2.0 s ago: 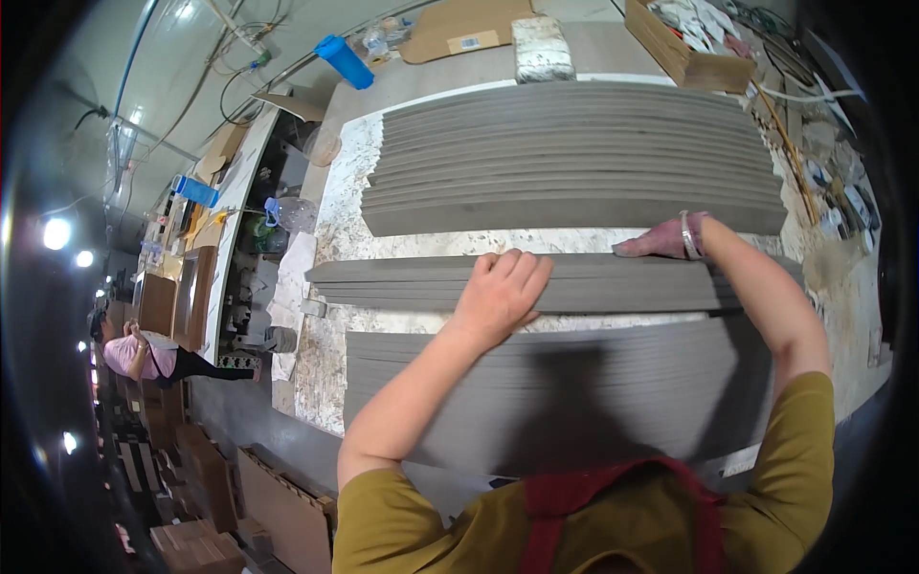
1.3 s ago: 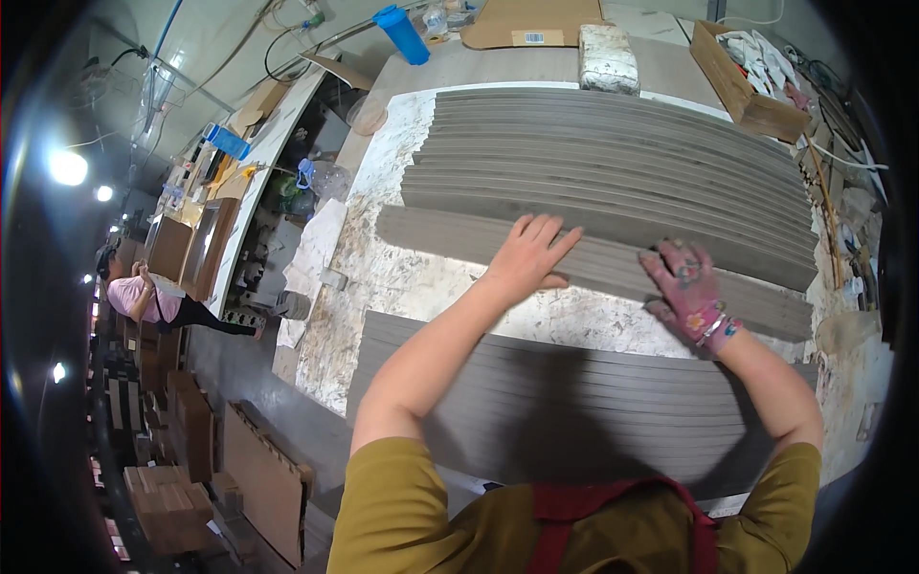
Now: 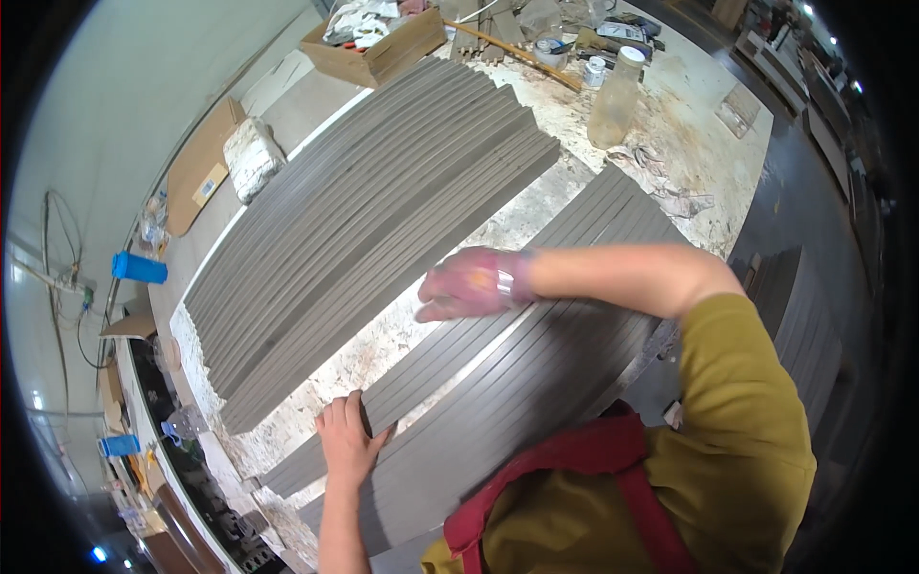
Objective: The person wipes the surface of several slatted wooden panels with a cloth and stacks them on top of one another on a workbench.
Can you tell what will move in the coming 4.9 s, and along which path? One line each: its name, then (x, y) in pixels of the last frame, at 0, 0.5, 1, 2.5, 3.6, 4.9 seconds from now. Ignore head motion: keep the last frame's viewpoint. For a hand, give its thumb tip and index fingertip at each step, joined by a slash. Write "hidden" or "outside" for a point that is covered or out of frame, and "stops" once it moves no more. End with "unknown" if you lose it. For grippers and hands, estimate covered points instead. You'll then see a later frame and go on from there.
bundle of gray wooden slats: (448, 349) (432, 332) (418, 295) (358, 341) (358, 341) hidden
bundle of gray wooden slats: (485, 382) (485, 382) (485, 382) (471, 383) (407, 364) (393, 376)
bundle of gray wooden slats: (514, 416) (514, 416) (514, 416) (514, 416) (514, 416) (485, 419)
left hand: (388, 435)/(357, 394) (366, 420)/(332, 377) (360, 391)/(310, 359) (429, 437)/(394, 395) (399, 414)/(375, 380) (445, 471)/(412, 431)
right hand: (429, 328)/(435, 302) (427, 369)/(376, 327) (423, 326)/(378, 308) (577, 375)/(541, 331) (452, 375)/(391, 342) (551, 418)/(503, 389)

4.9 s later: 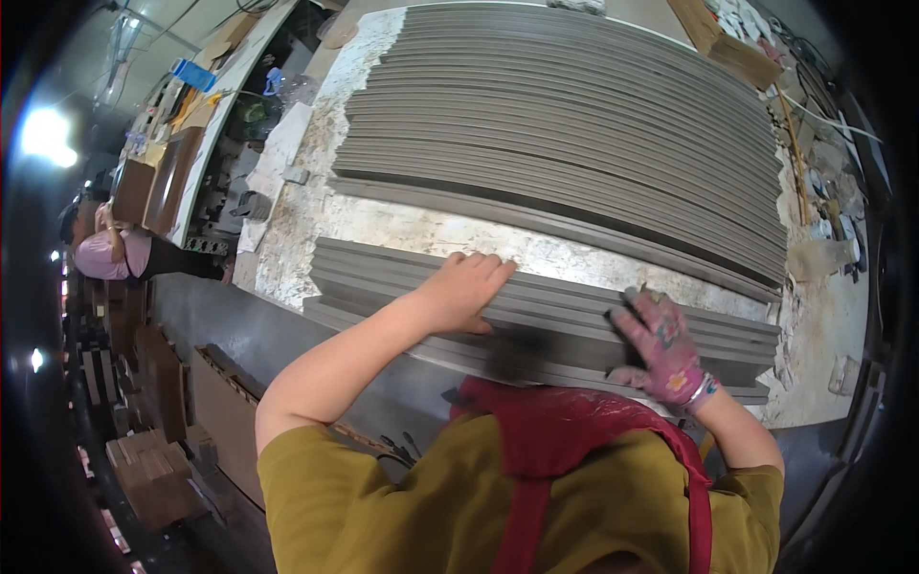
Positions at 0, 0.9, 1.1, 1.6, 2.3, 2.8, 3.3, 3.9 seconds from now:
bundle of gray wooden slats: (546, 323) (554, 284) (627, 261) (687, 300) (687, 300) (687, 300) hidden hidden
thin bundle of gray wooden slats: (534, 373) (534, 373) (534, 373) (568, 359) (585, 289) (584, 284) (613, 290) (577, 275)
left hand: (490, 323)/(514, 267) (494, 298)/(506, 249) (483, 270)/(493, 228) (459, 345)/(485, 322) (467, 287)/(481, 252) (472, 274)/(471, 234) (489, 279)/(467, 224) (302, 201)/(299, 187)
right hand: (618, 372)/(623, 312) (557, 295)/(535, 268) (554, 272)/(535, 246) (588, 359)/(587, 348) (602, 302)/(602, 290) (692, 319)/(711, 293) (765, 322)/(769, 312) (777, 321)/(768, 308)

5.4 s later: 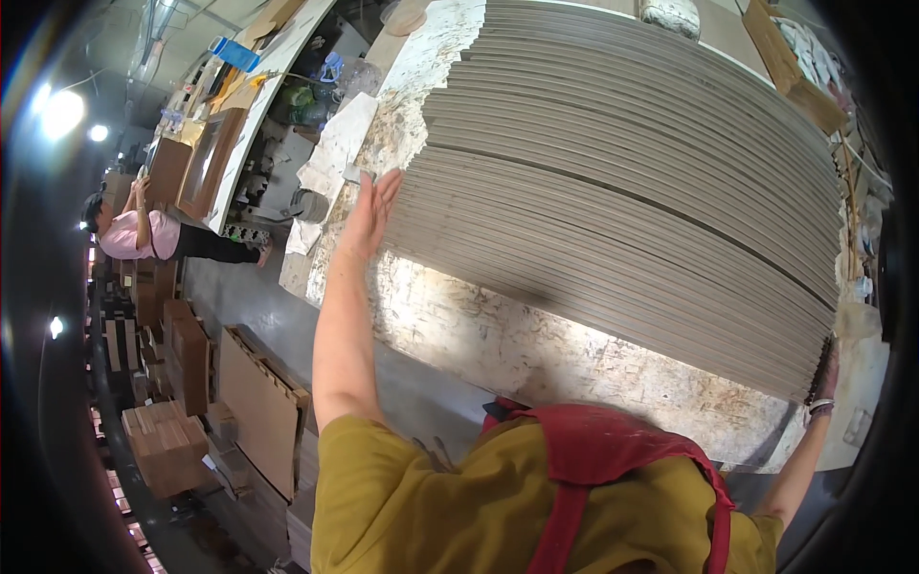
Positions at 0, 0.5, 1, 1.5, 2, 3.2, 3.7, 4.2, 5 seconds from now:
thin bundle of gray wooden slats: (582, 313) (578, 315) (584, 329) (592, 351) hidden hidden hidden hidden hidden
large row of gray wooden slats: (625, 179) (620, 183) (619, 191) (627, 193) (650, 197) (685, 204) (690, 204) (663, 215) (693, 219)
left hand: (362, 176)/(398, 175) (390, 137)/(419, 148) (398, 137)/(416, 153) (430, 92)/(440, 101) (574, 2)/outside (678, 68)/(651, 64) (670, 64)/(650, 58) (566, 59)/(550, 35) (396, 185)/(368, 163)
right hand: (836, 345)/(829, 331) (841, 316)/(837, 302) (836, 318)/(831, 308) (832, 280)/(829, 285) (826, 278)/(829, 284) (841, 227)/(835, 235) (828, 227)/(828, 236) (835, 393)/(825, 378) (795, 397)/(794, 385)

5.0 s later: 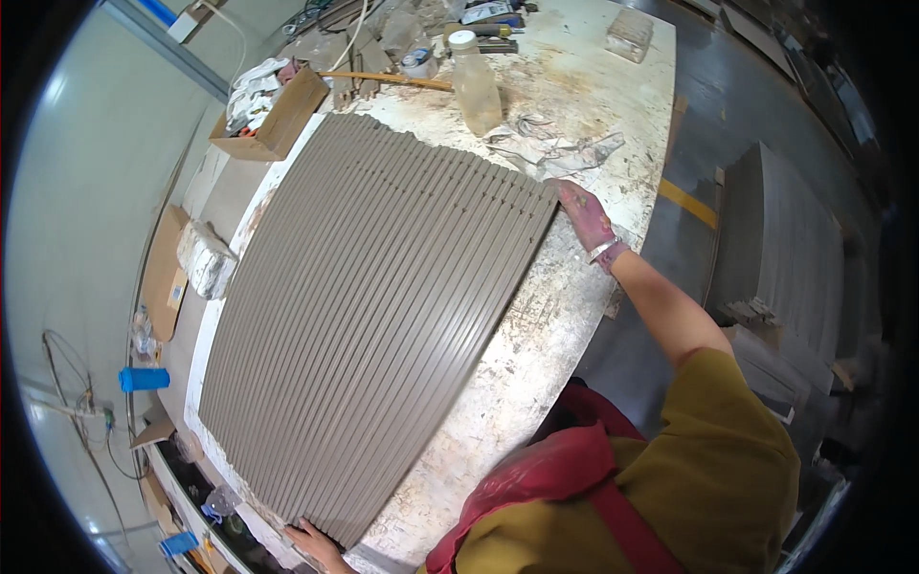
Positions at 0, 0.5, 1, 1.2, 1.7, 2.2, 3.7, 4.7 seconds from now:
large row of gray wooden slats: (359, 316) (358, 316) (355, 309) (356, 306) (362, 307) (364, 308) (332, 297) (332, 297)
left hand: (301, 519)/(283, 526) (301, 527)/(295, 534) (299, 531)/(298, 535) (299, 531)/(297, 536) (299, 533)/(296, 540) (299, 535)/(301, 539) (312, 546)/(316, 549) (307, 555)/(316, 548)
right hand: (558, 191)/(551, 184) (559, 194)/(549, 186) (565, 196)/(556, 186) (563, 190)/(554, 184) (522, 144)/(503, 159) (516, 156)/(507, 163) (566, 170)/(556, 172) (524, 165)/(521, 158)

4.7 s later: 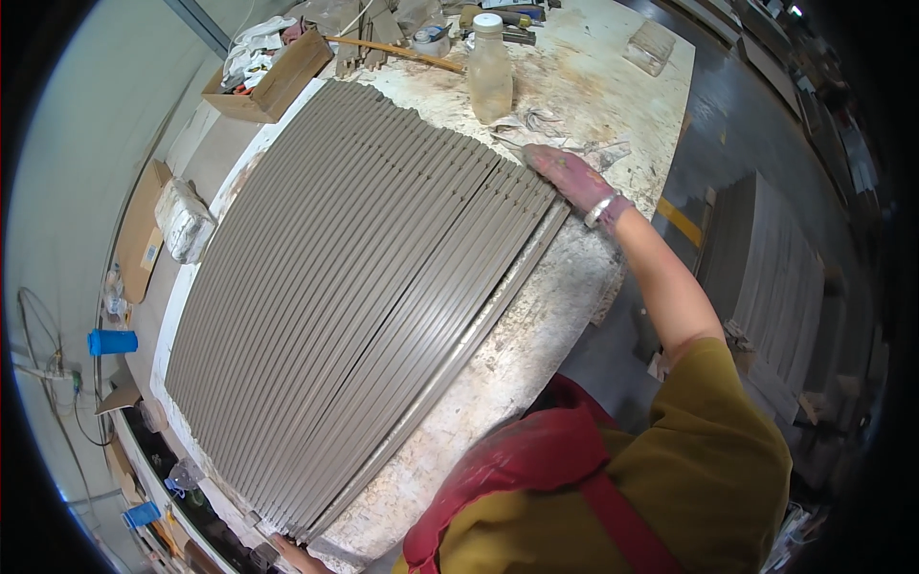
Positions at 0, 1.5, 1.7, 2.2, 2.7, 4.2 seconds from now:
bundle of gray wooden slats: (414, 342) (422, 345) (428, 346) (458, 370) (461, 363) (464, 362)
pair of gray wooden slats: (459, 366) (462, 365) (462, 365) (462, 365) (462, 365) (498, 384)
left hand: (270, 536)/(278, 529) (278, 529)/(280, 525) (275, 528)/(277, 524) (288, 541)/(288, 540) (267, 510)/(259, 505) (381, 423)/(383, 392)
right hand: (531, 161)/(526, 153) (517, 162)/(520, 161) (519, 163)/(519, 163) (556, 188)/(555, 183) (562, 183)/(554, 181) (596, 215)/(591, 206)

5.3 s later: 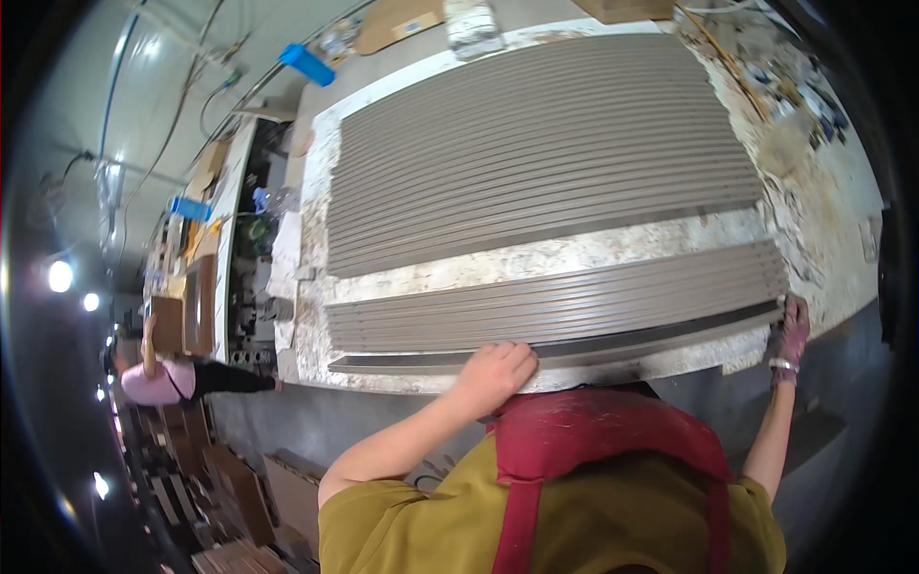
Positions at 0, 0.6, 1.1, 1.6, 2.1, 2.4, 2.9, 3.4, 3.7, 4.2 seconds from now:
pair of gray wooden slats: (563, 352) (536, 253) (537, 251) (533, 256) (527, 256) (532, 256) (539, 264) (540, 263) (557, 264) (569, 254)
left hand: (524, 374)/(532, 359) (507, 264)/(507, 254) (518, 254)/(522, 244) (306, 264)/(304, 258) (331, 267)/(338, 261) (335, 267)/(340, 263) (332, 270)/(339, 273) (333, 250)/(339, 252) (313, 278)/(311, 273) (318, 263)/(321, 271)
right hand: (791, 299)/(788, 297) (806, 206)/(799, 203) (787, 218)/(785, 211) (795, 206)/(792, 196) (791, 200)/(782, 200) (790, 199)/(783, 198) (787, 205)/(781, 201) (784, 197)/(777, 194) (759, 178)/(752, 180) (765, 186)/(758, 190)

